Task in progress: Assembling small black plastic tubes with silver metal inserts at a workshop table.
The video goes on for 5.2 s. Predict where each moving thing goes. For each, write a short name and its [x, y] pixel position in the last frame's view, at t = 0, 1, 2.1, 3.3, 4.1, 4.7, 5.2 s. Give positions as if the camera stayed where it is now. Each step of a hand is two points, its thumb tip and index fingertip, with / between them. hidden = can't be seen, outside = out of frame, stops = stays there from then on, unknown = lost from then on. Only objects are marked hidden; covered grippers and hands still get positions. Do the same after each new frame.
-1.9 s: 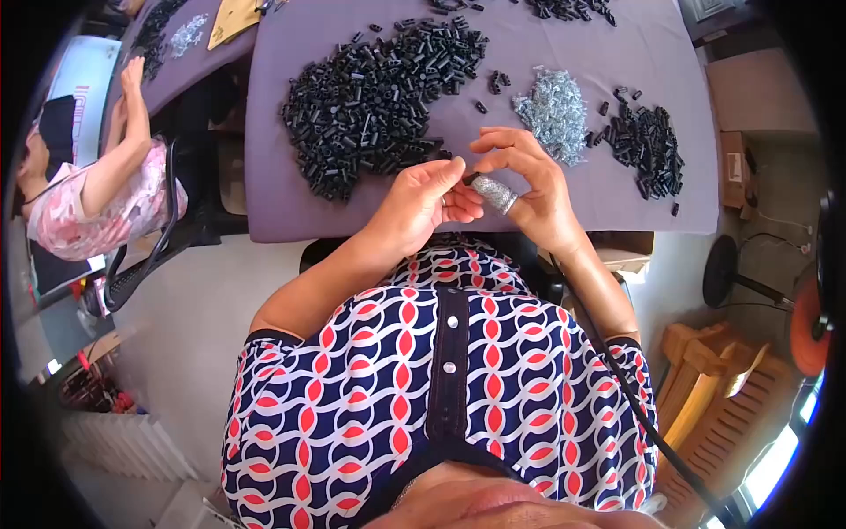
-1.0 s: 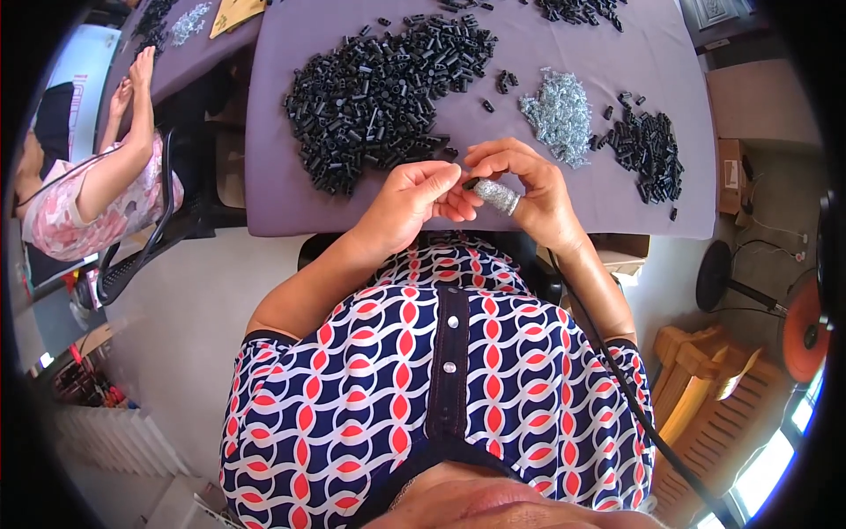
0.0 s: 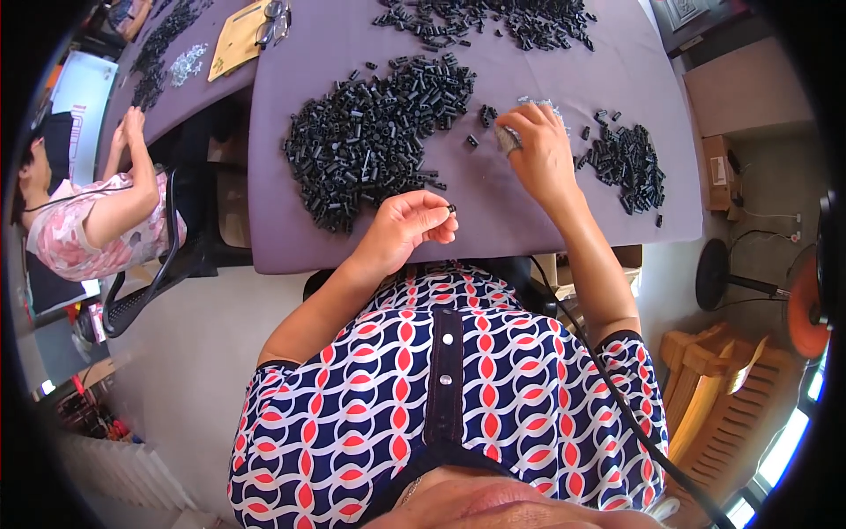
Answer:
small black plastic tube: [452, 209] [454, 207] [453, 201] [458, 189] [466, 202] [468, 209] [464, 197]
small black plastic tube: hidden hidden hidden [488, 180] [482, 198] [475, 207] [470, 199]
left hand: [439, 211]/[448, 210] [443, 209]/[451, 210] [441, 201]/[449, 202] [444, 193]/[454, 191] [454, 207]/[461, 202] [459, 210]/[468, 215] [463, 203]/[463, 200]
right hand: [517, 139]/[504, 120] [459, 85]/[458, 71] [465, 110]/[467, 102] [493, 185]/[481, 178] [485, 210]/[482, 193] [512, 223]/[483, 206] [488, 209]/[474, 196]

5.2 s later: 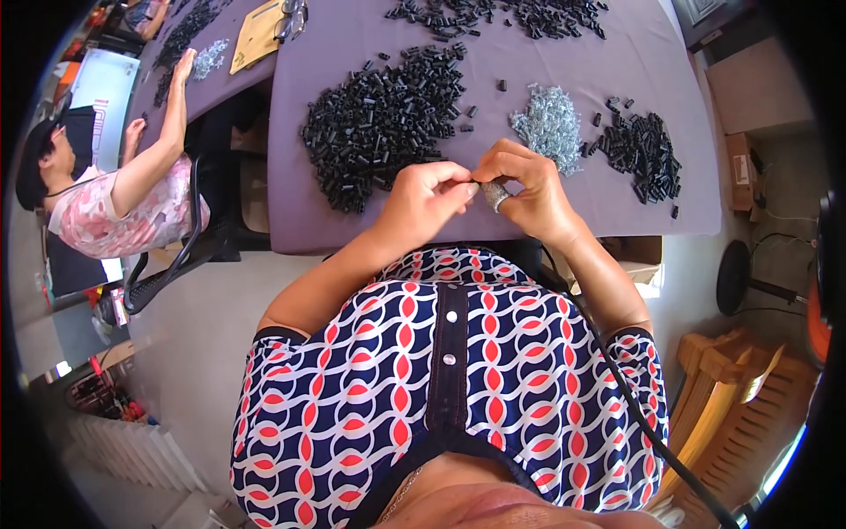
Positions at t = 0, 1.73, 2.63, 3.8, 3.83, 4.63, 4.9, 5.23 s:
small black plastic tube: hidden hidden hidden [445, 193] [448, 194] [455, 201] [454, 201] [463, 200]
left hand: [471, 185]/[471, 183] [470, 160]/[471, 145] [464, 113]/[462, 107] [439, 201]/[442, 186] [442, 202]/[445, 188] [446, 205]/[455, 201] [444, 205]/[453, 201] [452, 199]/[465, 201]
right hand: [496, 191]/[480, 178] [561, 150]/[569, 120] [533, 185]/[527, 154] [525, 268]/[506, 249] [521, 266]/[502, 247] [505, 257]/[494, 245] [521, 270]/[506, 260] [530, 248]/[510, 237]

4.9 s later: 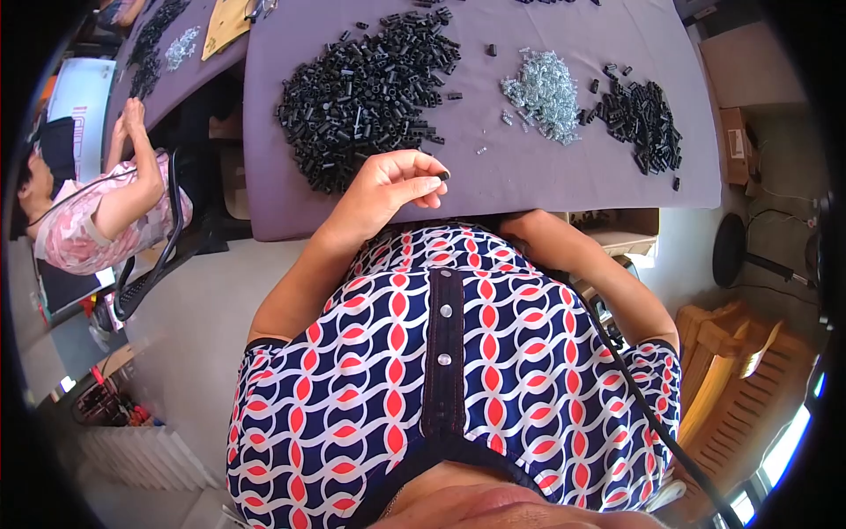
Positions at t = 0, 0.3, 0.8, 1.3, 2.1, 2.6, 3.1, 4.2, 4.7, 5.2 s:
small black plastic tube: [444, 175] [454, 173] [452, 159] [450, 152] [460, 161] [463, 171] [464, 177] [439, 165] stops
left hand: [434, 180]/[443, 175] [442, 173]/[456, 174] [438, 160]/[449, 156] [445, 156]/[452, 151] [445, 160]/[453, 152] [447, 169]/[456, 164] [446, 176]/[456, 176] [425, 165]/[435, 164] stops
right hand: [517, 245]/[502, 234] [528, 223]/[507, 212] [464, 166]/[458, 154] [478, 162]/[466, 150] [474, 171]/[474, 158] [470, 180]/[468, 164] [470, 182]/[466, 166] [466, 98]/[445, 88] [455, 99]/[437, 89] [446, 106]/[429, 95]

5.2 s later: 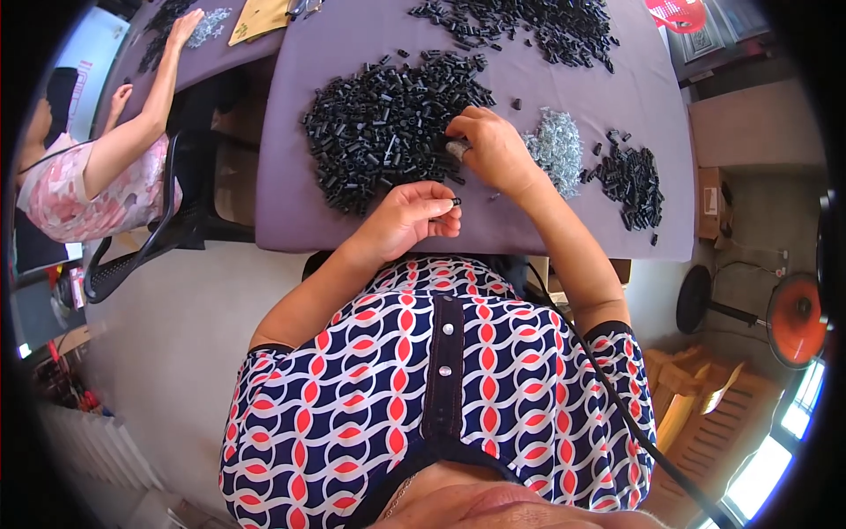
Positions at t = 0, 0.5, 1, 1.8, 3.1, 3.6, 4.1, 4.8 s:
small black plastic tube: [456, 201] [455, 201] [475, 203] [472, 206] [476, 212] [479, 219] [481, 225] [479, 212]
small black plastic tube: hidden hidden [488, 200] [488, 195] [486, 211] [484, 218] [485, 214] [486, 207]
left hand: [442, 201]/[452, 201] [441, 202]/[450, 201] [465, 200]/[469, 202] [461, 205]/[467, 205] [467, 211]/[471, 213] [467, 214]/[476, 219] [470, 221]/[480, 226] [470, 215]/[473, 213]
right hand: [465, 147]/[453, 134] [464, 156]/[456, 142] [493, 207]/[485, 187] [491, 204]/[481, 192] [489, 221]/[488, 209] [513, 229]/[497, 216] [527, 237]/[498, 225] [506, 223]/[489, 196]

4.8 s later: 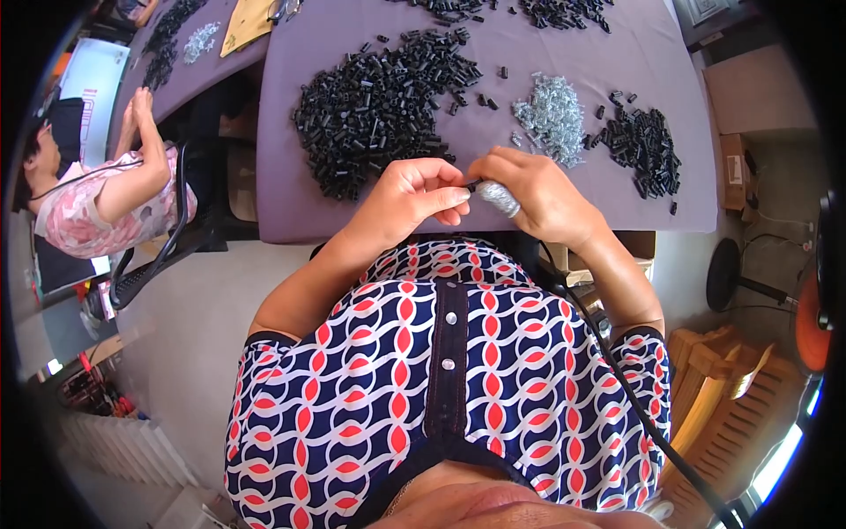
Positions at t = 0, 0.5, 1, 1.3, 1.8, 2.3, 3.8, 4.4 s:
left hand: [461, 192]/[465, 190] [463, 184]/[466, 183] [466, 193]/[471, 184] [464, 185]/[478, 190] [461, 186]/[478, 190] [451, 126]/[448, 115] [464, 184]/[473, 175] [456, 185]/[467, 181]
right hand: [501, 198]/[479, 170] [478, 196]/[476, 175] [477, 202]/[467, 167] [468, 207]/[464, 172] [468, 214]/[461, 180] [582, 149]/[596, 122] [484, 191]/[484, 173] [484, 201]/[477, 182]

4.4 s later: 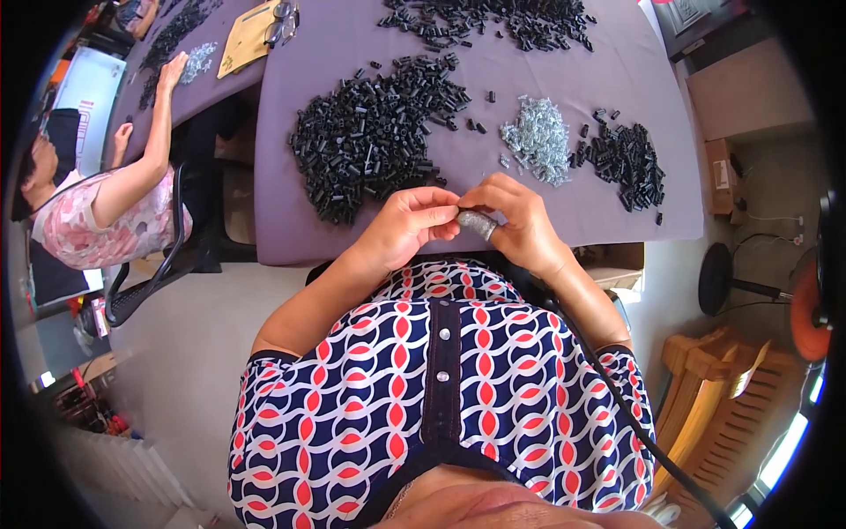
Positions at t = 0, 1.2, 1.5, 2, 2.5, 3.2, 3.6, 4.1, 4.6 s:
small black plastic tube: hidden hidden hidden hidden hidden [461, 179] [462, 202] [464, 198] [466, 194]
left hand: [447, 207]/[457, 203] [438, 210]/[444, 212] [438, 216]/[443, 216] [441, 220]/[446, 218] [439, 217]/[445, 216] [440, 204]/[446, 205] [445, 206]/[451, 207] [443, 220]/[449, 222] [447, 200]/[453, 204]
right hand: [474, 222]/[467, 203] [490, 112]/[490, 90] [466, 113]/[463, 91] [439, 129]/[424, 102] [456, 91]/[453, 82] [466, 178]/[462, 167] [468, 212]/[462, 197] [466, 224]/[458, 216] [483, 202]/[472, 170]

